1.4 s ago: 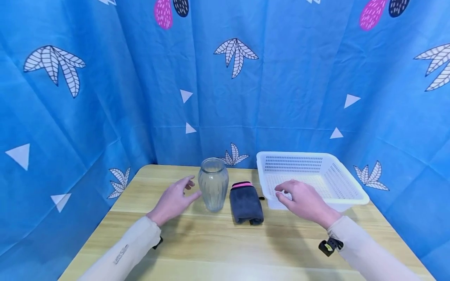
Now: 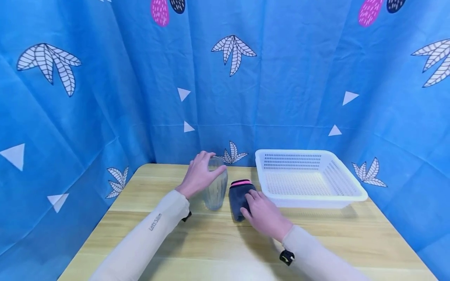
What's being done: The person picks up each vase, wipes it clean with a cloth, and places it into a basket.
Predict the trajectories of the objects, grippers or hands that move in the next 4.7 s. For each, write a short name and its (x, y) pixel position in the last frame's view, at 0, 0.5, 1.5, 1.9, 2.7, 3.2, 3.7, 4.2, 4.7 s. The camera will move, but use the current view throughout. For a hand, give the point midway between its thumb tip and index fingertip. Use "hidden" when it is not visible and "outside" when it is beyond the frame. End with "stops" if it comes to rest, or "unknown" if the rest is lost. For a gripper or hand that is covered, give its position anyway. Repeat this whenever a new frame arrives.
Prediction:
dark gray cloth with pink trim: (240, 199) (239, 199) (233, 192) (231, 187) (225, 186) (223, 197) (228, 193) (229, 183) (232, 202)
right hand: (241, 202) (248, 195) (233, 181) (231, 173) (222, 172) (224, 181) (226, 176) (226, 171) (227, 185)

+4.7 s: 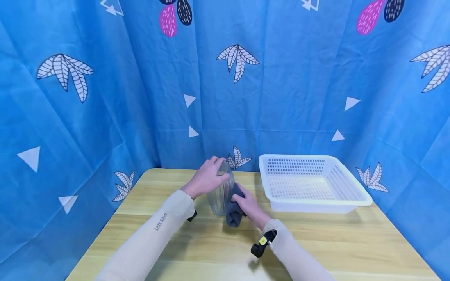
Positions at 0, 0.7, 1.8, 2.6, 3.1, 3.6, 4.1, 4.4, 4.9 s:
dark gray cloth with pink trim: (236, 205) (234, 200) (238, 191) (235, 184) (237, 196) (237, 192) (240, 192) stops
right hand: (231, 189) (236, 183) (240, 189) (235, 176) (234, 181) (234, 181) (237, 177) stops

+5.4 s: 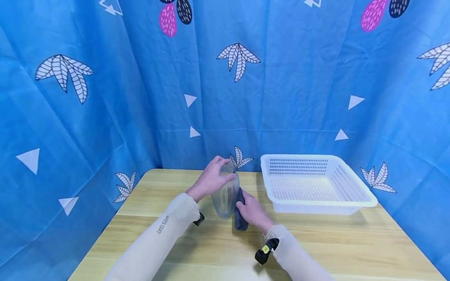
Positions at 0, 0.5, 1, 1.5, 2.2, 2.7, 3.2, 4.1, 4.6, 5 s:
dark gray cloth with pink trim: (240, 210) (240, 186) (243, 199) (242, 212) (241, 201) (242, 184) (242, 210) (241, 212) (242, 181) (243, 202)
right hand: (234, 194) (238, 176) (237, 184) (234, 197) (234, 189) (240, 174) (235, 195) (234, 199) (239, 169) (236, 188)

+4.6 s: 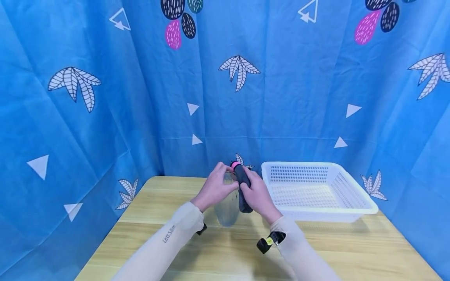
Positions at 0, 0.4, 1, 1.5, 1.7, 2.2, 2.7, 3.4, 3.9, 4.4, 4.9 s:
dark gray cloth with pink trim: (243, 187) (244, 208) (247, 195) (245, 203) (245, 218) (246, 193) (245, 200) (247, 195) (246, 212) (248, 201) (246, 207)
right hand: (240, 175) (237, 194) (242, 180) (239, 190) (236, 205) (241, 178) (240, 186) (242, 180) (238, 196) (240, 185) (240, 191)

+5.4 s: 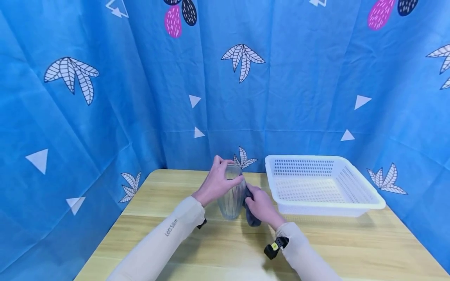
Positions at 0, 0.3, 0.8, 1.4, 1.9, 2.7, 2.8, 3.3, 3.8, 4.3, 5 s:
dark gray cloth with pink trim: (251, 206) (251, 184) (249, 213) (251, 190) (251, 201) (250, 192) (249, 188) (248, 215) (249, 205) (247, 194) (250, 209)
right hand: (243, 189) (246, 172) (242, 195) (246, 176) (245, 187) (246, 179) (245, 176) (243, 197) (245, 187) (244, 181) (243, 192)

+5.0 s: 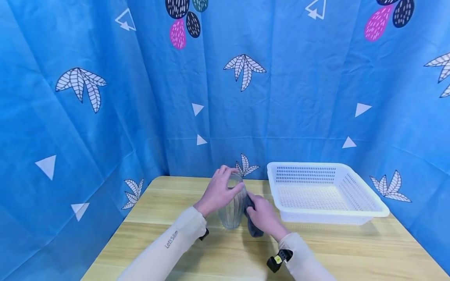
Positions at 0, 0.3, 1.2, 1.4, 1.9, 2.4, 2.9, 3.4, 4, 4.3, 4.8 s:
dark gray cloth with pink trim: (252, 215) (251, 197) (254, 202) (252, 194) (253, 224) (255, 202) (255, 222) (254, 208) (254, 226) (255, 216) (254, 212)
right hand: (245, 198) (248, 188) (249, 189) (249, 184) (244, 206) (249, 187) (244, 206) (247, 190) (245, 205) (247, 197) (246, 195)

